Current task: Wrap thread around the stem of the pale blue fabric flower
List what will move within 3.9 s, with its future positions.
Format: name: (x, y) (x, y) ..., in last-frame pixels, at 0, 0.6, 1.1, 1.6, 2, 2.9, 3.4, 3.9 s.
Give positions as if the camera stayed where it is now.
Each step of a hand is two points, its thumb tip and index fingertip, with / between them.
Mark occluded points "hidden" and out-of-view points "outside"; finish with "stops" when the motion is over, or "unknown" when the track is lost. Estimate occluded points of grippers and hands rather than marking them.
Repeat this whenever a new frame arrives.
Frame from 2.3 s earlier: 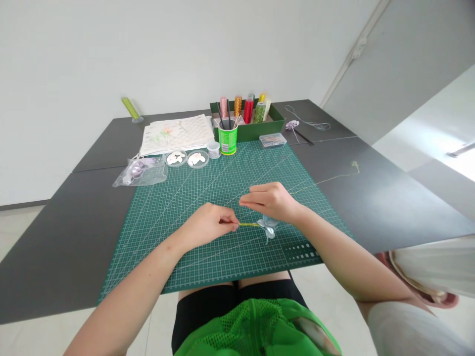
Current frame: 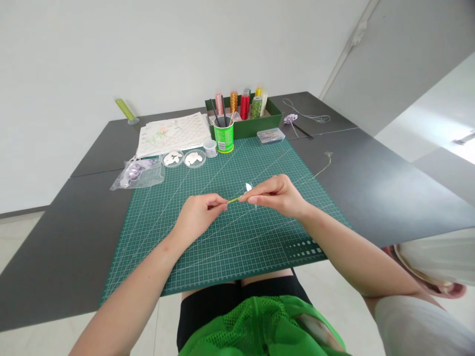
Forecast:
pale blue fabric flower with green stem: (240, 199) (264, 225) (258, 200) (240, 176) (228, 167) (235, 178) (247, 197) (261, 213)
thin green thread: (309, 181) (304, 183) (297, 185) (301, 182) (299, 183) (300, 179) (299, 175) (298, 170)
left hand: (227, 206)/(229, 208) (236, 224)/(238, 227) (231, 209)/(234, 202) (219, 193)/(223, 188) (214, 187)/(215, 181) (216, 193)/(220, 192) (225, 204)/(227, 203) (233, 212)/(235, 212)
right hand: (246, 202)/(237, 202) (242, 189)/(233, 185) (241, 190)/(235, 189) (239, 193)/(234, 194) (239, 206)/(232, 207) (249, 215)/(241, 217) (251, 193)/(234, 194) (251, 187)/(233, 185)

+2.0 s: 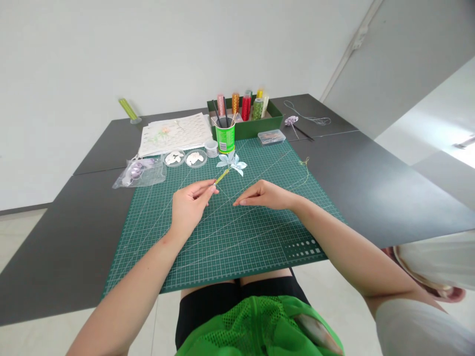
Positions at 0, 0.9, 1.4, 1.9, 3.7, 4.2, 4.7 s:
pale blue fabric flower with green stem: (229, 167) (236, 178) (247, 197) (261, 213) (254, 190) (245, 180) (225, 165)
thin green thread: (298, 184) (300, 180) (298, 175) (298, 171) hidden (295, 178) (292, 179)
left hand: (215, 186)/(216, 181) (217, 192)/(221, 192) (225, 203)/(228, 203) (233, 212)/(235, 212) (224, 199)/(226, 196) (218, 193)/(223, 186) (205, 183)/(208, 177)
right hand: (239, 206)/(233, 206) (249, 214)/(241, 216) (251, 193)/(234, 194) (252, 187)/(234, 184) unknown

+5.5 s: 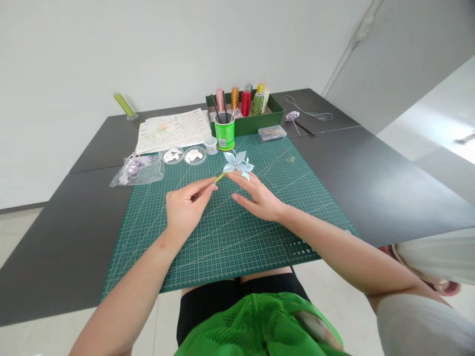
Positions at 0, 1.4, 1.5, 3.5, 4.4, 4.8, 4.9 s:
pale blue fabric flower with green stem: (232, 167) (236, 177) (238, 177) (236, 168) (215, 153) (223, 161) (229, 170)
thin green thread: (275, 174) (269, 177) (271, 176) hidden (227, 192) (235, 196) (241, 188)
left hand: (213, 184)/(216, 179) (218, 191)/(221, 189) (218, 192)/(221, 192) (218, 186)/(219, 187) (206, 177)/(205, 177) (208, 181)/(210, 182) (212, 186)/(215, 187)
right hand: (233, 195)/(221, 174) (232, 209)/(221, 207) (233, 212)/(222, 210) unknown

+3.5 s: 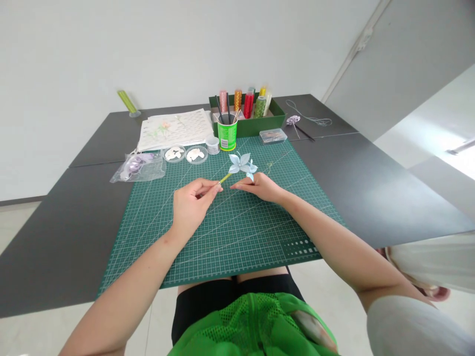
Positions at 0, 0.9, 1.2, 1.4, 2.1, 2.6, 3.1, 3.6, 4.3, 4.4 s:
pale blue fabric flower with green stem: (237, 168) (218, 153) (224, 161) (230, 170) (256, 210) (263, 214) (259, 196) (240, 175) (207, 149) (204, 148)
thin green thread: hidden (227, 192) (236, 196) (242, 188) (241, 198) (245, 203) (276, 216) (260, 162) (287, 157) (297, 157)
left hand: (219, 185)/(220, 186) (207, 176)/(207, 176) (209, 180)/(211, 181) (213, 185)/(215, 186) (229, 209)/(232, 212) (234, 212)/(235, 215) (232, 200)/(235, 191) (217, 188)/(222, 183) (199, 172)/(199, 165) (196, 171)/(197, 164)

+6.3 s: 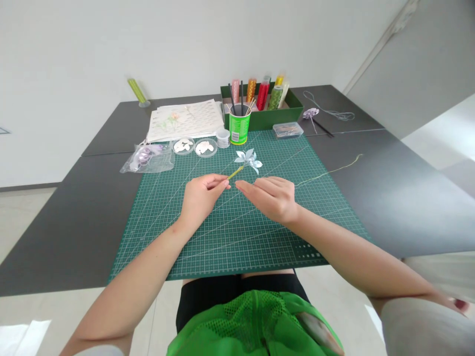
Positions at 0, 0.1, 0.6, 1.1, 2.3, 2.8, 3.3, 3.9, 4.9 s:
pale blue fabric flower with green stem: (246, 163) (249, 167) (260, 202) (273, 214) (235, 147) (232, 146) (248, 167) (270, 212) (256, 165)
left hand: (228, 182)/(230, 179) (230, 184)/(230, 184) (236, 200)/(236, 205) (241, 209)/(242, 213) (224, 172)/(216, 179) (226, 172)/(225, 176) (234, 184)/(232, 189) (244, 216)/(243, 221) (233, 184)/(231, 190)
right hand: (242, 186)/(238, 187) (244, 185)/(240, 187) (247, 184)/(248, 192) (245, 186)/(244, 190) (242, 187)/(246, 196) (243, 187)/(246, 196) (251, 190)/(248, 195) (250, 186)/(251, 193) (244, 185)/(246, 191)

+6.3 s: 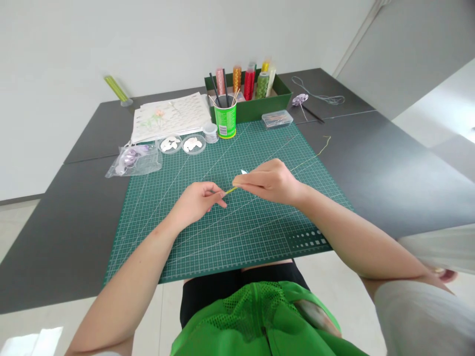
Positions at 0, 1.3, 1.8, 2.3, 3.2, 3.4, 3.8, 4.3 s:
pale blue fabric flower with green stem: (233, 189) (266, 200) (225, 146) (224, 152) (260, 209) (262, 211) (267, 212) (227, 147)
left hand: (227, 193)/(224, 201) (241, 211)/(232, 217) (215, 172)/(213, 179) (213, 172)/(211, 179) (240, 215)/(233, 221) (242, 217)/(233, 223) (238, 213)/(233, 218) (214, 172)/(214, 179)
right hand: (238, 183)/(236, 187) (233, 187)/(235, 192) (233, 188)/(233, 195) (234, 190)/(233, 196) (234, 188)/(233, 195) (234, 188)/(233, 193) stops

